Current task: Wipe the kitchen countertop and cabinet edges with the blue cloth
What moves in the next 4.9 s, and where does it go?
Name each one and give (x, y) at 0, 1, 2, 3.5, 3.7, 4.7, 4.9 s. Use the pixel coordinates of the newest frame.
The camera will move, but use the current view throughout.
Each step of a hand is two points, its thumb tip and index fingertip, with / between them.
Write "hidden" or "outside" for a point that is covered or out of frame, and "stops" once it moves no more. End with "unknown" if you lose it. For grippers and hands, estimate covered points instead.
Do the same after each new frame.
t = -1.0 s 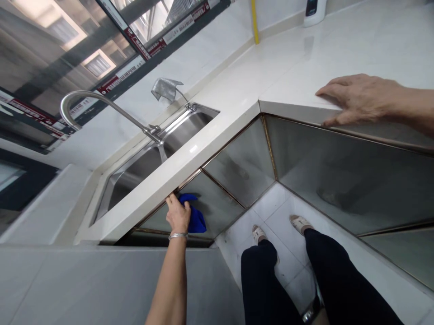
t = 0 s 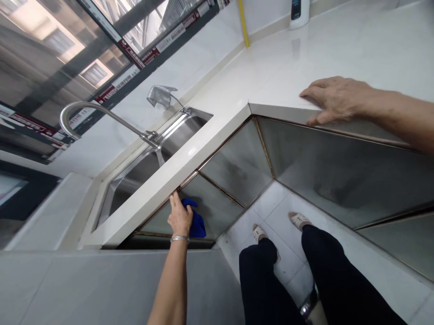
blue cloth: (195, 219) (206, 209) (206, 212) (208, 211) stops
grey cabinet door with bronze trim: (205, 209) (203, 212) (206, 219) (171, 220) stops
left hand: (187, 204)/(174, 191) (196, 194)/(184, 184) (196, 198)/(182, 184) (199, 198)/(184, 184) stops
right hand: (303, 124)/(292, 99) (303, 124)/(292, 99) (299, 125)/(289, 104) (214, 180)/(204, 164) stops

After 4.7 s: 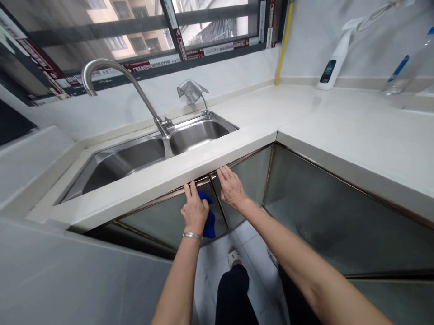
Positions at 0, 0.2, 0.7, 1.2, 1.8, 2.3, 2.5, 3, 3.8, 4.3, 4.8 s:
blue cloth: (209, 217) (208, 216) (207, 217) (208, 215) (207, 217) (207, 215) (207, 214) (204, 214) (178, 213) (174, 210) (177, 208)
grey cabinet door with bronze trim: (247, 185) (246, 186) (242, 186) (241, 185) (240, 187) (243, 184) (241, 185) stops
left hand: (203, 200)/(192, 182) (202, 200)/(192, 182) (202, 201)/(192, 182) (203, 200)/(192, 182) (203, 201)/(193, 182) (203, 199)/(192, 182) (203, 199)/(192, 182) (201, 198)/(193, 183) (175, 198)/(170, 177) (178, 191)/(164, 172) (171, 189)/(165, 178)
right hand: (224, 188)/(217, 170) (224, 189)/(216, 170) (231, 186)/(228, 177) (223, 172)/(223, 174) (221, 191)/(212, 173) (217, 191)/(210, 173) (224, 178)/(225, 167) (227, 166)/(229, 163) (229, 168)/(230, 166) (222, 166)/(227, 165) (222, 164)/(227, 164)

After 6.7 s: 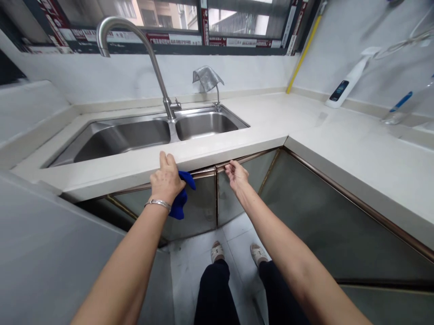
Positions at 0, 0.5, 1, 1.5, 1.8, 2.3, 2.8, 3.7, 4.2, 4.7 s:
blue cloth: (180, 194) (198, 212) (210, 206) (213, 207) (212, 210) (210, 220) (205, 252) (177, 309) (170, 322) (176, 320)
grey cabinet door with bronze trim: (176, 209) (175, 210) (176, 208) (177, 206) (176, 210) (175, 219) (171, 224) (169, 248) (170, 254) (168, 259)
grey cabinet door with bronze trim: (243, 188) (243, 188) (243, 186) (244, 186) (244, 188) (249, 196) (256, 193) (277, 200) (282, 204) (280, 206)
left hand: (182, 178)/(170, 158) (195, 202)/(199, 178) (207, 194)/(202, 169) (208, 194)/(202, 170) (207, 197)/(203, 171) (205, 208)/(202, 181) (197, 234)/(198, 207) (165, 283)/(172, 253) (161, 289)/(161, 261) (164, 289)/(170, 258)
right hand: (229, 162)/(233, 164) (230, 163)/(232, 164) (229, 162)/(230, 164) (226, 159)/(230, 164) (228, 163)/(230, 166) (239, 173)/(241, 177) (252, 181)/(256, 185) (277, 190)/(282, 195) (275, 190)/(280, 194) (273, 187)/(280, 196)

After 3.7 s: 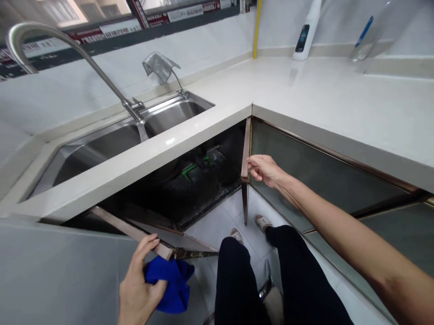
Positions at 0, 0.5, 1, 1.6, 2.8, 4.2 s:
blue cloth: (171, 283) (168, 294) (172, 291) (174, 293) (181, 287) (194, 222)
grey cabinet door with bronze trim: (158, 239) (160, 244) (158, 248) (155, 250) (159, 248) (155, 223)
grey cabinet door with bronze trim: (247, 170) (252, 172) (251, 175) (245, 179) (254, 176) (239, 176)
left hand: (158, 267)/(156, 243) (154, 273)/(147, 252) (158, 272)/(154, 247) (159, 273)/(157, 248) (165, 268)/(157, 244) (192, 206)/(179, 184)
right hand: (245, 161)/(250, 164) (244, 161)/(248, 164) (242, 159)/(248, 165) (230, 158)/(237, 167) (243, 157)/(249, 168) (227, 155)/(234, 167)

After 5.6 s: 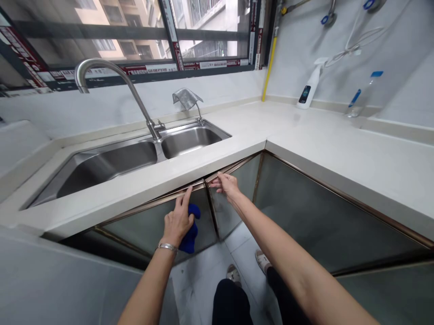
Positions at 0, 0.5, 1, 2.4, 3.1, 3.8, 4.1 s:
blue cloth: (190, 228) (194, 232) (198, 233) (193, 229) (140, 173) (176, 164) (211, 151)
left hand: (189, 213)/(189, 188) (190, 211)/(183, 188) (193, 213)/(183, 190) (190, 207)/(185, 191) (98, 162)/(81, 163) (185, 161)/(178, 161) (219, 149)/(212, 149)
right hand: (216, 172)/(216, 178) (218, 173)/(216, 179) (216, 172)/(214, 176) (210, 195)/(211, 190) (335, 160)/(327, 156) (332, 171)/(320, 163) (336, 168)/(324, 165)

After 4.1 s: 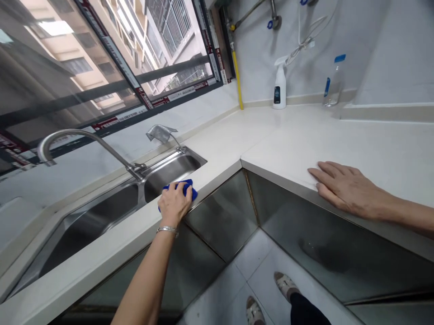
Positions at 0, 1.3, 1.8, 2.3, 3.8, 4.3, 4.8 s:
blue cloth: (183, 190) (178, 197) (73, 275) (82, 261) (173, 199) (80, 266) (98, 249)
left hand: (190, 187)/(186, 186) (182, 192)/(178, 190) (70, 268)/(67, 268) (87, 250)/(79, 256) (174, 195)/(171, 192) (79, 255)/(73, 258) (104, 239)/(94, 243)

